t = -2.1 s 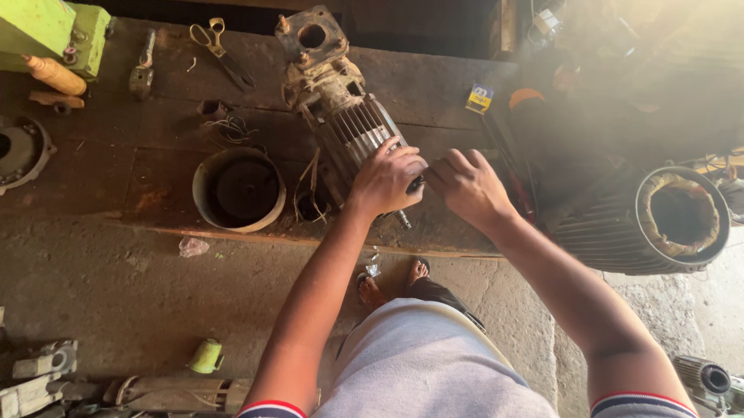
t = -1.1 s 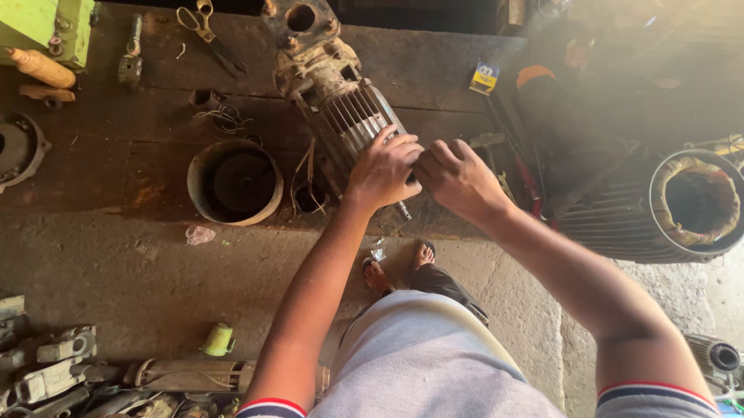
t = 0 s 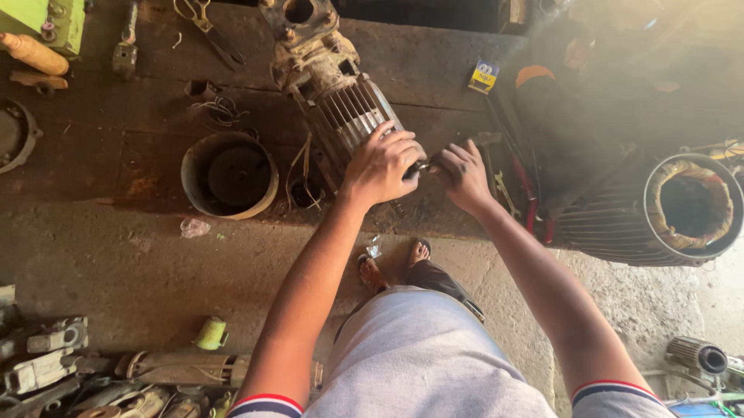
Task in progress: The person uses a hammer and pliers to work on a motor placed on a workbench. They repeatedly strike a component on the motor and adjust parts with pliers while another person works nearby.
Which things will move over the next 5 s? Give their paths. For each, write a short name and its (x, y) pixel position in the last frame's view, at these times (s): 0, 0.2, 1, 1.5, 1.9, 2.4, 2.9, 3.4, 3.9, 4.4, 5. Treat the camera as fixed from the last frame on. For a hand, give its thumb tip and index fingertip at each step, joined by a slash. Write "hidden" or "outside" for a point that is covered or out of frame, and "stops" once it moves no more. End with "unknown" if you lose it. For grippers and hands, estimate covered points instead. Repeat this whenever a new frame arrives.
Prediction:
finned electric pump motor: (339, 101) (339, 105) (340, 109) (336, 107) (339, 105) (338, 97) (342, 97) (370, 78) (351, 99) (346, 98) (346, 91)
dark steel spanner: (429, 167) (434, 180) hidden hidden (426, 167) (427, 163) (420, 170) (467, 117) (436, 208) (406, 206) (404, 201)
left hand: (413, 177)/(419, 158) (417, 179)/(418, 155) (415, 178)/(415, 150) (415, 176)/(415, 153) (412, 179)/(416, 154) (412, 182)/(417, 148) (405, 177)/(402, 167) (457, 134)/(455, 125) (429, 125)/(431, 103) (428, 127)/(431, 105) (429, 119)/(431, 101)
right hand: (432, 169)/(435, 165) (438, 184)/(443, 179) (423, 174)/(414, 167) (431, 163)/(421, 156) (433, 168)/(430, 157) (437, 167)/(432, 158) (442, 171)/(423, 161) (474, 117)/(467, 109) (436, 209)/(442, 200) (407, 203)/(406, 196) (403, 205)/(407, 195)

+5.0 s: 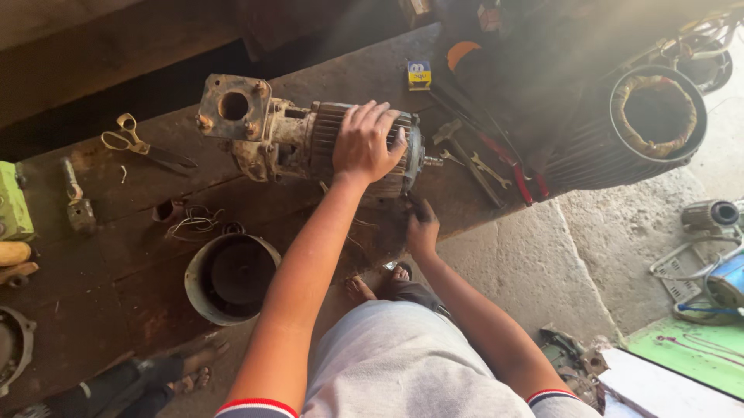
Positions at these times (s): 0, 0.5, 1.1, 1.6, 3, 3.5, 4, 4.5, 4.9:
dark steel spanner: (410, 203) (413, 201) (426, 196) (408, 203) (410, 204) (408, 202) stops
right hand: (411, 207)/(410, 197) (418, 211)/(410, 197) (426, 197)/(420, 185) (409, 215)/(408, 200) (416, 213)/(406, 196) (409, 210)/(408, 197) (398, 199)/(394, 190) (410, 201)/(409, 192) (406, 203)/(402, 195)

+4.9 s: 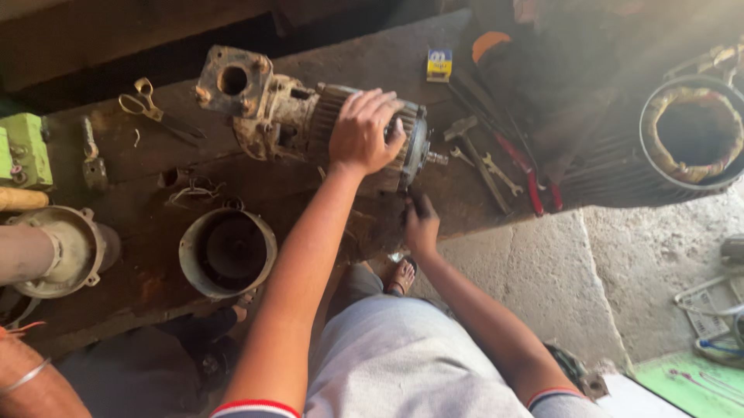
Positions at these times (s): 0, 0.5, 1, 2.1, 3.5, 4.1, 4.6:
dark steel spanner: (409, 195) (404, 192) (420, 211) (403, 194) (409, 194) (402, 186) (410, 194)
right hand: (408, 199)/(406, 191) (408, 198)/(407, 190) (421, 209)/(424, 193) (404, 198)/(410, 185) (407, 207)/(409, 187) (403, 186)/(403, 183) (412, 202)/(422, 188)

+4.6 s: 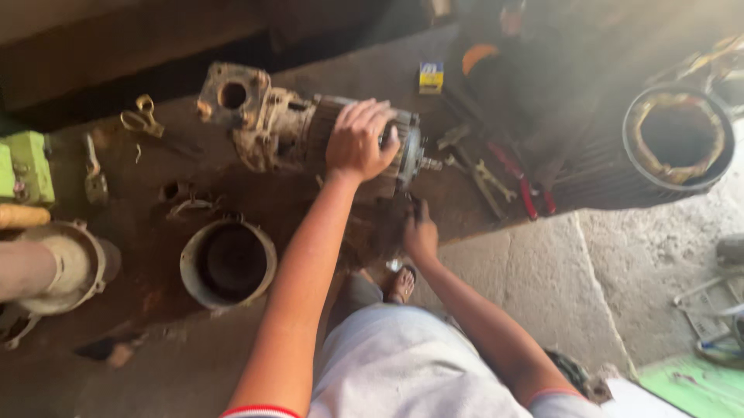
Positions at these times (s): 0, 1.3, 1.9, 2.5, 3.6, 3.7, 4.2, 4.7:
finned electric pump motor: (314, 135) (312, 131) (310, 135) (306, 143) (307, 145) (305, 139) (294, 147) (306, 151)
metal hammer: (472, 172) (459, 193) (440, 211) (450, 176) (453, 188) stops
left hand: (393, 127)/(392, 110) (410, 140)/(400, 108) (408, 138)/(397, 112) (214, 147)/(198, 141) (218, 117)/(235, 112) (219, 118)/(236, 110) (204, 129)/(207, 128) (170, 291)/(169, 284)
right hand: (411, 210)/(420, 195) (460, 185)/(467, 166) (436, 208)/(439, 194) (434, 191)/(448, 159) (434, 177)/(417, 186) (435, 175)/(418, 181) (462, 165)/(478, 137) (505, 136)/(513, 127)

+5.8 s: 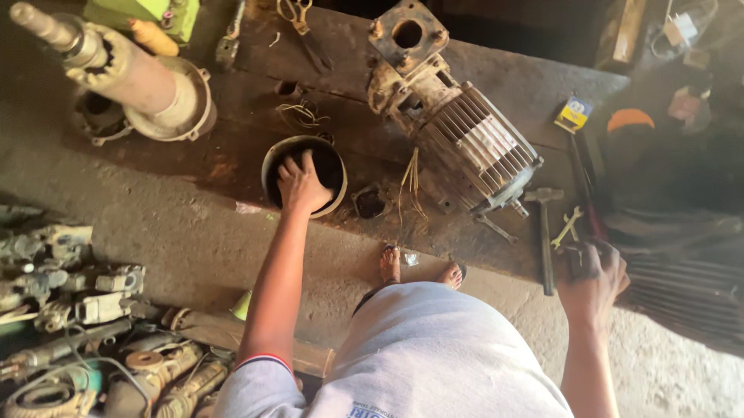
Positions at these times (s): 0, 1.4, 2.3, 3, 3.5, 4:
finned electric pump motor: (451, 122) (451, 122) (450, 110) (453, 110) (457, 110) (454, 104)
metal hammer: (545, 235) (545, 235) (545, 235) (545, 235) (545, 235) (562, 226)
beige motor cooling fan: (307, 176) (529, 210) (555, 232) (549, 221) (555, 220) (558, 217)
left hand: (333, 191)/(303, 146) (550, 179)/(563, 177) (577, 208)/(612, 185) (545, 232)/(603, 202) (558, 231)/(591, 206) (563, 230)/(589, 204)
right hand: (561, 253)/(570, 249) (548, 239)/(575, 213) (562, 250)/(579, 237) (544, 236)/(563, 219) (551, 236)/(571, 219) (556, 247)/(579, 228)

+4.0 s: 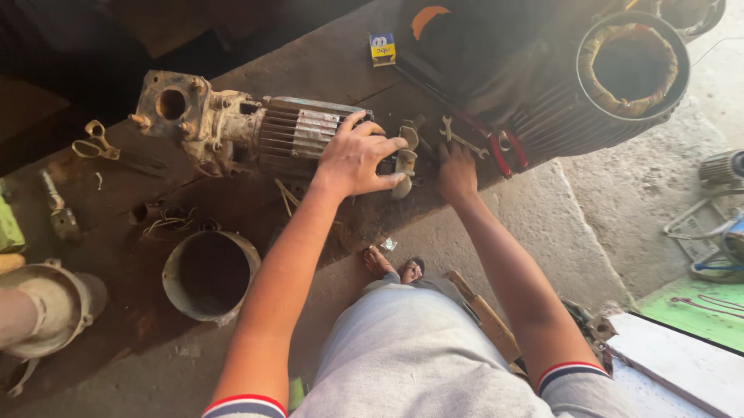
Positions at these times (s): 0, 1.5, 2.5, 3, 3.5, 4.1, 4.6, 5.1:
finned electric pump motor: (266, 134) (252, 122) (259, 126) (261, 125) (266, 138) (265, 140) (272, 137) (275, 140)
metal hammer: (431, 152) (433, 201) (489, 191) (475, 198) (426, 203) (452, 216) (441, 210) (441, 200)
left hand: (401, 179)/(401, 142) (396, 170)/(400, 132) (400, 174)/(400, 137) (395, 174)/(397, 133) (390, 182)/(393, 139) (391, 182)/(396, 142) (392, 185)/(399, 145) (390, 189)/(396, 148)
right hand: (439, 173)/(441, 145) (439, 190)/(430, 200) (490, 181)/(469, 198) (474, 187)/(466, 199) (432, 194)/(423, 208) (461, 210)/(446, 213) (439, 206)/(427, 216) (437, 197)/(441, 191)

